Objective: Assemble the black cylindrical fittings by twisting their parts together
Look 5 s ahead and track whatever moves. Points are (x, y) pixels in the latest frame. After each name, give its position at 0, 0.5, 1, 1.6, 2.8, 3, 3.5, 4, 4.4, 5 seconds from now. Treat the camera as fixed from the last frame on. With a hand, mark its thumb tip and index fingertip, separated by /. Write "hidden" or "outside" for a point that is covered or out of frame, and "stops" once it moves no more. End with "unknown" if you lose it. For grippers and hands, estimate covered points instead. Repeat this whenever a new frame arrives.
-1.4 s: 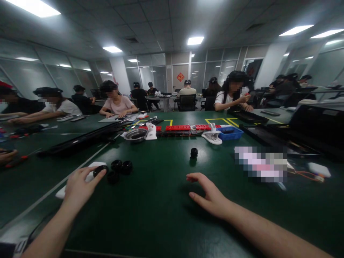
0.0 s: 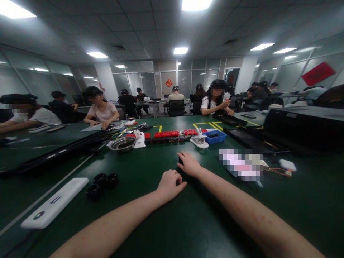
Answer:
black ring-shaped fitting cap: (178, 182) (174, 184) (173, 186) stops
black cylindrical fitting body: (181, 160) (180, 181) stops
left hand: (185, 184)/(180, 185) (179, 191)/(179, 181) (181, 195)/(179, 184) (182, 196)/(181, 182) (181, 194)/(180, 181) stops
right hand: (179, 163)/(177, 153) (176, 191)/(174, 178) (178, 187)/(176, 176) (180, 187)/(172, 178) (180, 187)/(173, 178) (178, 188)/(177, 176) (178, 189)/(176, 178) (180, 187)/(175, 179) (178, 188)/(177, 178) (180, 187)/(174, 178)

